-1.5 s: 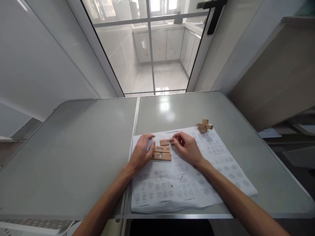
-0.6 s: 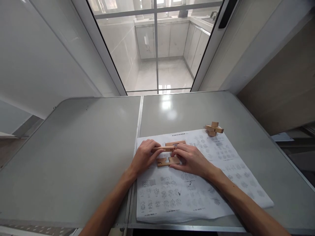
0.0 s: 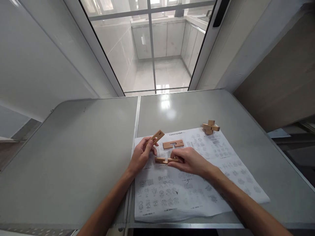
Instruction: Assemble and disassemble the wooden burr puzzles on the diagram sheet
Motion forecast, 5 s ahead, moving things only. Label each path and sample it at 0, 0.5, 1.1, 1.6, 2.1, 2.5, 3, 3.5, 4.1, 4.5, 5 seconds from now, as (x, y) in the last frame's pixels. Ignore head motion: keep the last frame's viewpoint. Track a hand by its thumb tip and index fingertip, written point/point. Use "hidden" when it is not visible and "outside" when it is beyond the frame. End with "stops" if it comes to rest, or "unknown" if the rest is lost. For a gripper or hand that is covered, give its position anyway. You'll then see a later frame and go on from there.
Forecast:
flat reddish wooden puzzle slat: (157, 138) (156, 138) (156, 139) (157, 139) (158, 140) (159, 139) (159, 139) (161, 139) (169, 143) stops
flat reddish wooden puzzle slat: (166, 161) (164, 149) (165, 144) (166, 144) (167, 144) (167, 144) (166, 143) (166, 144) (163, 143) stops
left hand: (154, 140)/(157, 141) (155, 142)/(156, 139) (158, 147)/(157, 138) (159, 149)/(158, 137) (159, 150)/(159, 137) (160, 151)/(160, 136) (160, 150)/(159, 135) (158, 152)/(160, 136) (164, 157)/(169, 141) stops
right hand: (168, 163)/(178, 164) (172, 148)/(168, 151) (173, 145)/(169, 147) (174, 144)/(170, 146) (174, 144)/(171, 147) (174, 145)/(171, 147) (173, 145)/(170, 147) (173, 146)/(170, 147) (170, 148)/(169, 151) (169, 150)/(169, 152) (167, 151)/(167, 153)

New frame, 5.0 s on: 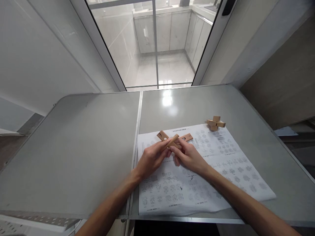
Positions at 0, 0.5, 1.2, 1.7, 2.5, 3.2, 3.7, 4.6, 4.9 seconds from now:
flat reddish wooden puzzle slat: (172, 140) (162, 136) (158, 139) (158, 139) (157, 147) (158, 148) (158, 151) (159, 156) (161, 158)
flat reddish wooden puzzle slat: (165, 138) (159, 136) (155, 138) (155, 138) (154, 143) (161, 141) (161, 142) (164, 143) (166, 144)
flat reddish wooden puzzle slat: (186, 138) (179, 141) (180, 142) (178, 144) (176, 141) (168, 152) (165, 150) stops
left hand: (167, 151)/(172, 139) (159, 140)/(161, 136) (155, 138)/(154, 133) (154, 138)/(154, 134) (153, 142)/(153, 139) (157, 143)/(157, 141) (158, 143)/(158, 140) (159, 146)/(161, 142) (158, 142)/(166, 135)
right hand: (170, 146)/(169, 148) (181, 139)/(179, 140) (175, 145)/(176, 138) (174, 146)/(178, 144) (178, 140)/(169, 140) (174, 154)/(165, 148) (173, 152)/(167, 150) (171, 154)/(169, 149) (171, 153)/(173, 149)

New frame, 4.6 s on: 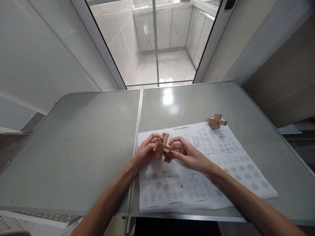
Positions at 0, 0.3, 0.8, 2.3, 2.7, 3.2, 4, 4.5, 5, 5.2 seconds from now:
flat reddish wooden puzzle slat: (159, 154) (161, 156) (164, 157) (180, 126) (198, 121) (197, 118) stops
flat reddish wooden puzzle slat: (164, 141) (166, 143) (168, 145) (183, 125) (200, 121) (197, 117) stops
flat reddish wooden puzzle slat: (163, 149) (164, 149) (165, 150) (182, 127) (199, 122) (197, 118) stops
left hand: (159, 144)/(162, 140) (158, 140)/(166, 133) (161, 157)/(170, 135) (158, 138)/(162, 130) (158, 138)/(163, 132) (159, 139)/(163, 134) (162, 139)/(163, 137) (161, 139)/(164, 138) (157, 139)/(159, 137) (156, 142)/(159, 138)
right hand: (172, 152)/(169, 147) (171, 152)/(173, 147) (170, 152)/(175, 148) (186, 130)/(187, 130) (200, 123)/(200, 125) (185, 133)/(189, 139) (171, 146)/(176, 150) stops

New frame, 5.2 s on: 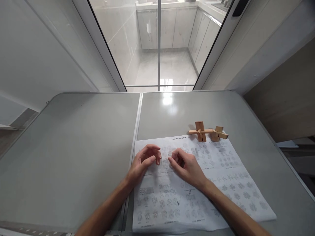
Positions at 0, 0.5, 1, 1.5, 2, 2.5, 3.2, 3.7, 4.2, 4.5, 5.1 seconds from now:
pale notched wooden puzzle block: (218, 134) (218, 134) (218, 134) (220, 132) (218, 131) (192, 142) (171, 168) (165, 162) (167, 170) (167, 167) (170, 168)
pale notched wooden puzzle block: (219, 134) (219, 134) (219, 134) (221, 133) (220, 131) (192, 142) (174, 165) (167, 159) (169, 165) (169, 162) (169, 162)
pale wooden puzzle block with marked end: (218, 133) (218, 133) (218, 133) (220, 132) (218, 130) (193, 140) (172, 163) (165, 155) (168, 162) (168, 161) (172, 163)
left hand: (155, 157)/(159, 152) (157, 158)/(161, 151) (157, 160)/(162, 153) (158, 160)/(162, 154) (159, 161)/(163, 156) (164, 161)/(165, 157) (174, 187)/(175, 154) (168, 178)/(170, 152) (172, 188)/(174, 160) (174, 186)/(173, 159) (176, 183)/(171, 156)
right hand: (170, 159)/(174, 163) (190, 144)/(190, 153) (226, 129)/(215, 141) (221, 130)/(215, 134) (219, 129)/(210, 134) (184, 151)/(194, 160) (172, 172)/(178, 177) (169, 172)/(174, 174) (170, 175)/(175, 184) (169, 171)/(168, 172) (172, 167)/(174, 166)

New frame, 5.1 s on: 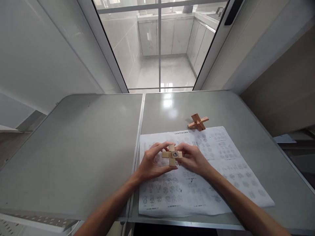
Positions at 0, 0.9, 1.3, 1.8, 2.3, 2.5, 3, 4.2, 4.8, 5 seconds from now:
pale notched wooden puzzle block: (172, 159) (170, 157) (170, 157) (171, 156) (171, 155) (172, 158) (162, 145) hidden hidden (154, 141)
pale notched wooden puzzle block: (171, 155) (170, 152) (170, 152) (170, 151) (170, 151) (169, 152) (177, 138) (169, 146) (176, 153) (179, 157)
pale wooden puzzle block with marked end: (174, 155) (172, 152) (172, 152) (172, 150) (166, 149) (166, 151) (180, 136) (173, 144) (177, 157) (179, 161)
left hand: (178, 169)/(173, 145) (176, 166)/(171, 143) (176, 165)/(170, 142) (176, 165)/(171, 142) (177, 164)/(172, 143) (176, 167)/(173, 145) (166, 152)/(160, 139) (169, 152)/(167, 154) (172, 158)/(174, 157) (175, 161)/(175, 160)
right hand: (174, 157)/(176, 156) (173, 155)/(174, 156) (173, 156)/(173, 156) (173, 156)/(176, 153) (176, 158)/(170, 150) (175, 155)/(171, 151) (184, 139)/(181, 141) (177, 148)/(181, 153) (184, 157)/(187, 171) (187, 160)/(192, 174)

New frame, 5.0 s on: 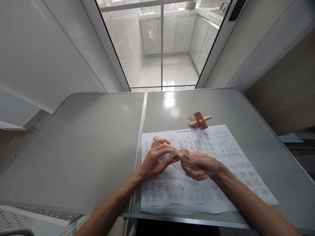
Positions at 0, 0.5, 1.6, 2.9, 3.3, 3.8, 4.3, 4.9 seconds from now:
pale notched wooden puzzle block: (156, 138) hidden (154, 146) (164, 149) (150, 144) (141, 141) (141, 141) (137, 143)
pale notched wooden puzzle block: (181, 154) (170, 142) (160, 142) (167, 147) (153, 143) (145, 140) (145, 139) (139, 141)
pale wooden puzzle block with marked end: (181, 158) (178, 170) (175, 147) (171, 147) (158, 142) (149, 138) (148, 137) (141, 139)
left hand: (176, 159)/(177, 157) (171, 151)/(170, 152) (160, 154)/(148, 159) (173, 153)/(166, 140) (161, 146)/(153, 134) (152, 140)/(142, 132) (152, 140)/(141, 133) (158, 150)/(158, 145)
right hand: (189, 157)/(193, 171) (191, 184)/(186, 190) (172, 150)/(182, 155) (176, 151)/(172, 149) (177, 150)/(172, 148) (174, 148)/(170, 147) (175, 149)/(171, 150) (204, 126)/(196, 129)

